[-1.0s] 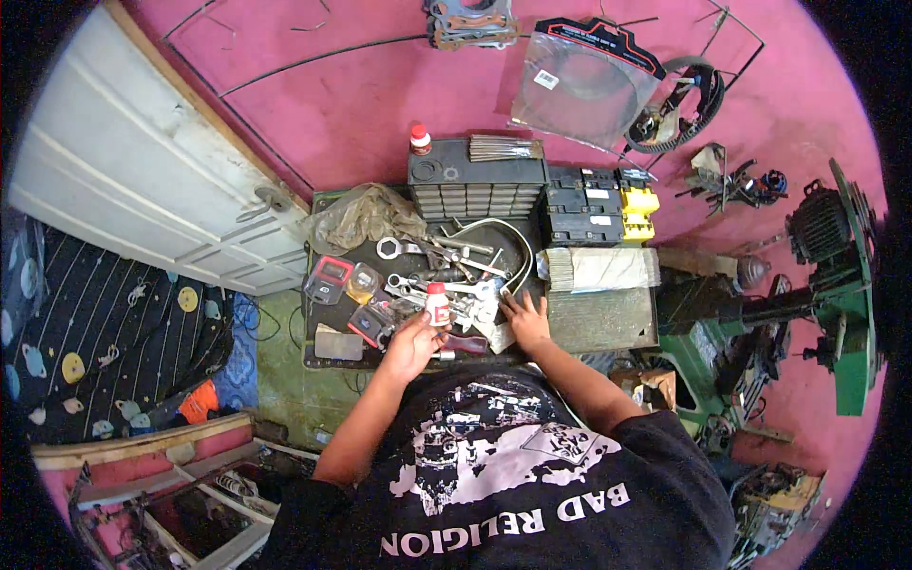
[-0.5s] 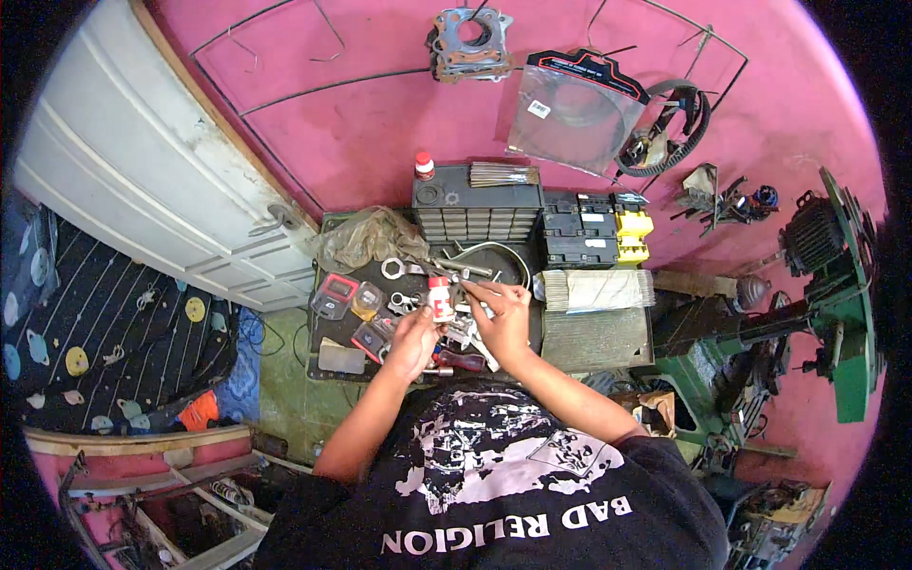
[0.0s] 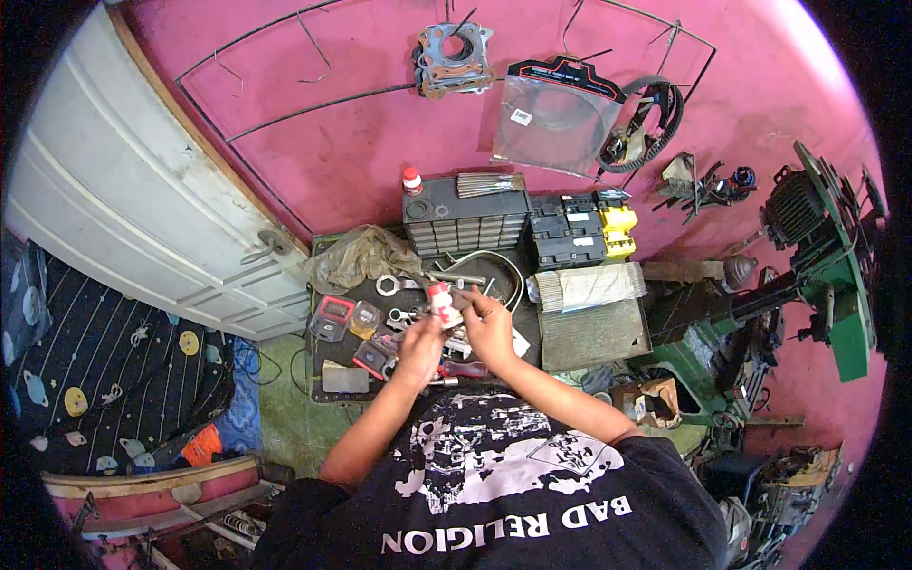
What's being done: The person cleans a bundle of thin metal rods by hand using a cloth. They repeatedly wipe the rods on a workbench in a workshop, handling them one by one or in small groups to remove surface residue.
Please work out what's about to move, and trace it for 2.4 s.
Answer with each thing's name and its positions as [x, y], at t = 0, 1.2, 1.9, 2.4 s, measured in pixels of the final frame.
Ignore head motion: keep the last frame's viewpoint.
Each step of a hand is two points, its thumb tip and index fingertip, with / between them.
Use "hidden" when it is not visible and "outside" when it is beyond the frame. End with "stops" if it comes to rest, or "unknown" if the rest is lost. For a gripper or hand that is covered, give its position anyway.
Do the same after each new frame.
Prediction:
small white bottle with red cap: [443, 305] [429, 306] [440, 296] [445, 234]
left hand: [428, 313]/[445, 306] [433, 324]/[433, 315] [427, 305]/[440, 296] [436, 244]/[434, 236]
right hand: [462, 305]/[455, 295] [442, 329]/[441, 319] [487, 332]/[491, 328] [451, 244]/[445, 218]

